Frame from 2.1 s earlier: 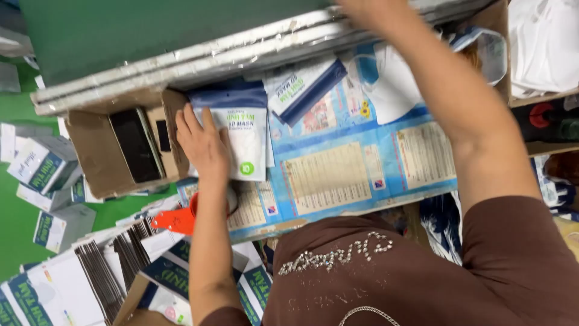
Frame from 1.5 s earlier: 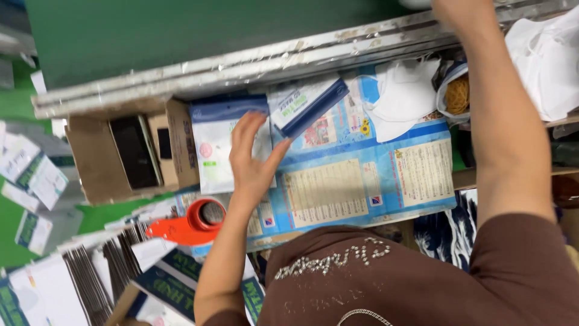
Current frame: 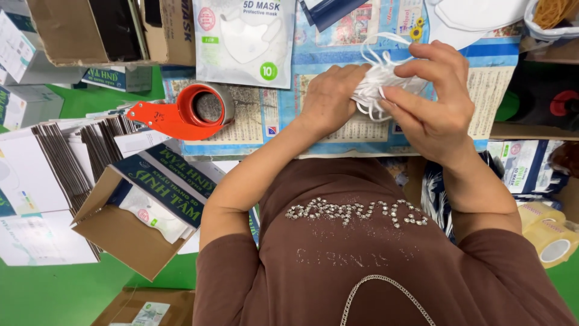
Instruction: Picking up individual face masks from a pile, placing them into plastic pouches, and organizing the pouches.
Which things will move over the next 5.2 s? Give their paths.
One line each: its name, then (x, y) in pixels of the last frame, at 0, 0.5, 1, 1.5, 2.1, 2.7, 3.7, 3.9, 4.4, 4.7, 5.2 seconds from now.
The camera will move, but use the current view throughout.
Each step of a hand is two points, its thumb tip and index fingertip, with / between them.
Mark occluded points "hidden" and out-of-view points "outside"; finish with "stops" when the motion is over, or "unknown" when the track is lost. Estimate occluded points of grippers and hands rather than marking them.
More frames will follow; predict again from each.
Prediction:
stack of white face masks: (385, 88) (396, 86) (388, 68) (364, 58) (361, 62) (382, 67) (389, 146) (382, 144) (384, 76) (387, 78) (430, 36)
single white face mask: (479, 13) (479, 13) (479, 13) outside (557, 22) (398, 55) hidden hidden hidden hidden hidden
plastic mask pouch with navy top: (333, 9) (333, 9) (333, 9) (333, 9) (333, 9) (333, 9) (333, 9) (333, 9) outside outside outside
left hand: (364, 92)/(370, 66) (367, 101)/(361, 95) (370, 98)/(371, 87) (357, 79)/(358, 80) (356, 77)/(355, 71) (357, 82)/(363, 69) (372, 147)/(391, 117) (376, 146)/(397, 119) outside outside (380, 42)/(384, 31)
right hand: (380, 101)/(386, 90) (543, 14)/(523, 1) outside (471, 20)/(479, 7) outside (417, 78)/(442, 38) (381, 128)/(386, 97) (374, 137)/(380, 92) (390, 77)/(405, 47) (389, 79)/(408, 49) (405, 51)/(414, 25)

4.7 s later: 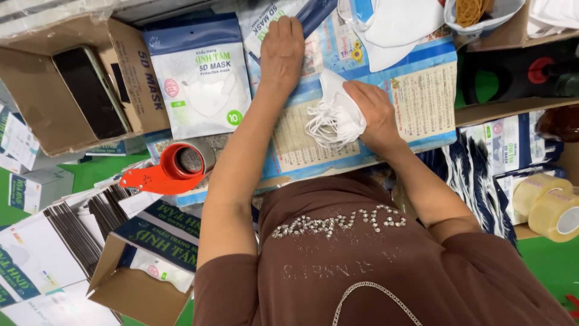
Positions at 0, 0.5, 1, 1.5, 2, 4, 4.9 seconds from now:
stack of white face masks: (338, 112) (364, 71) (390, 114) hidden hidden hidden hidden
plastic mask pouch with navy top: (285, 20) (296, 50) (314, 80) (345, 143) (364, 170) (199, 91) (205, 85)
left hand: (292, 40)/(294, 25) (322, 87)/(320, 79) (346, 134)/(341, 121) (373, 172)/(369, 156) (356, 163)/(352, 157) (228, 84)/(189, 56) (334, 130)/(329, 103)
right hand: (342, 112)/(348, 86) (346, 89)/(350, 65) (355, 127)/(352, 111) (362, 138)/(362, 135) (370, 158)/(370, 155) unknown

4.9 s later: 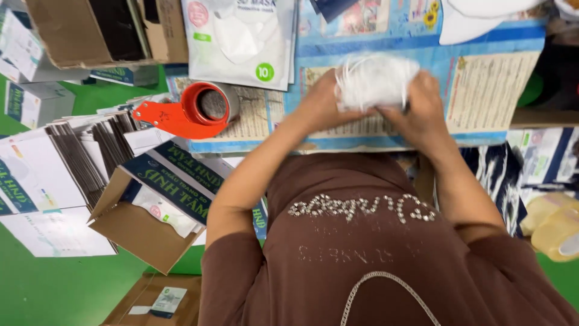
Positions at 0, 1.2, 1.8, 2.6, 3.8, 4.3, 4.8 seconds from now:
stack of white face masks: (375, 81) (436, 49) (454, 83) hidden hidden hidden hidden
plastic mask pouch with navy top: (335, 7) outside (379, 39) (382, 137) (256, 40) (216, 17) (229, 26)
left hand: (366, 111)/(368, 79) (365, 28)/(370, 14) (407, 104)/(415, 90) (410, 142)/(407, 101) (242, 29)/outside (241, 43)/(224, 22) (265, 55)/(236, 19)
right hand: (381, 105)/(394, 75) (402, 61)/(409, 37) (418, 95)/(402, 81) (411, 139)/(407, 131) (359, 115)/(354, 85) outside unknown

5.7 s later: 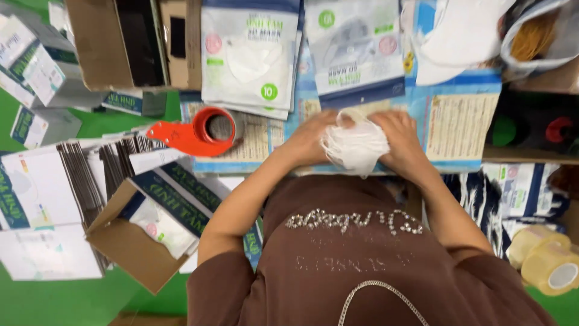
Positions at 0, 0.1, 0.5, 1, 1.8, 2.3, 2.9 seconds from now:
stack of white face masks: (356, 145) (362, 153) (374, 152) (421, 98) (438, 74) (453, 133) hidden
plastic mask pouch with navy top: (355, 50) (355, 50) (355, 50) (346, 59) (344, 52) (339, 82) (354, 150)
left hand: (346, 170)/(362, 129) (352, 154)/(361, 125) (365, 158)/(375, 133) (351, 93)/(356, 79) (384, 93)/(379, 83) (395, 122)/(390, 98) (401, 156)/(398, 116)
right hand: (373, 150)/(375, 120) (368, 143)/(372, 118) (372, 149)/(377, 120) (403, 112)/(398, 102) (401, 97)/(401, 85) (404, 126)/(403, 114) (393, 155)/(393, 146)

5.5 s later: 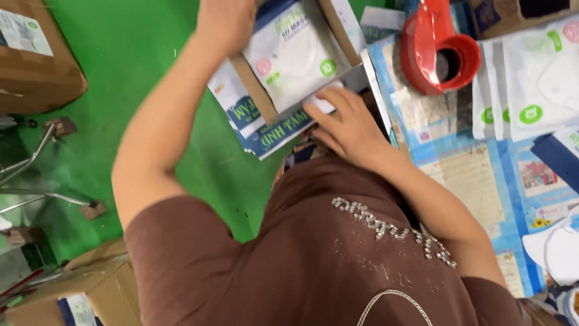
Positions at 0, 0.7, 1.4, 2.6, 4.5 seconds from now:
printed navy and white mask box: (291, 59) (264, 56) (293, 60) (286, 66) hidden
red tape dispenser: (437, 50) (437, 50) (422, 38) (318, 81) (410, 29)
left hand: (257, 8)/(256, 1) (267, 57)/(257, 35) (297, 16)/(272, 23) (247, 10)/(244, 15) (284, 25)/(274, 31)
right hand: (319, 131)/(309, 105) (297, 113)/(306, 52) (418, 67)/(441, 54) (340, 105)/(347, 82) (404, 115)/(414, 96)

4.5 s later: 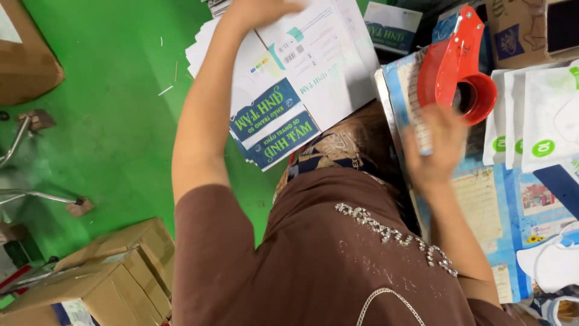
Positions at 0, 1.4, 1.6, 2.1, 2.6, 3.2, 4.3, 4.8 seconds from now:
red tape dispenser: (455, 72) (455, 72) (455, 72) (455, 72) (455, 72) (412, 58) (321, 63) (292, 55)
white folding cardboard box: (294, 72) (265, 37) (290, 35) (288, 41) (268, 60) (296, 60) (302, 73) (283, 65)
left hand: (283, 6)/(271, 10) outside (312, 26)/outside (254, 65)/(208, 16) (250, 30)/outside (282, 12)/outside outside (234, 3)/outside
right hand: (408, 127)/(423, 110) (335, 91)/(334, 23) (305, 93)/(305, 48) (327, 62)/outside (316, 83)/(322, 62) (448, 83)/(440, 65) (353, 96)/(360, 64) (311, 72)/(322, 49)

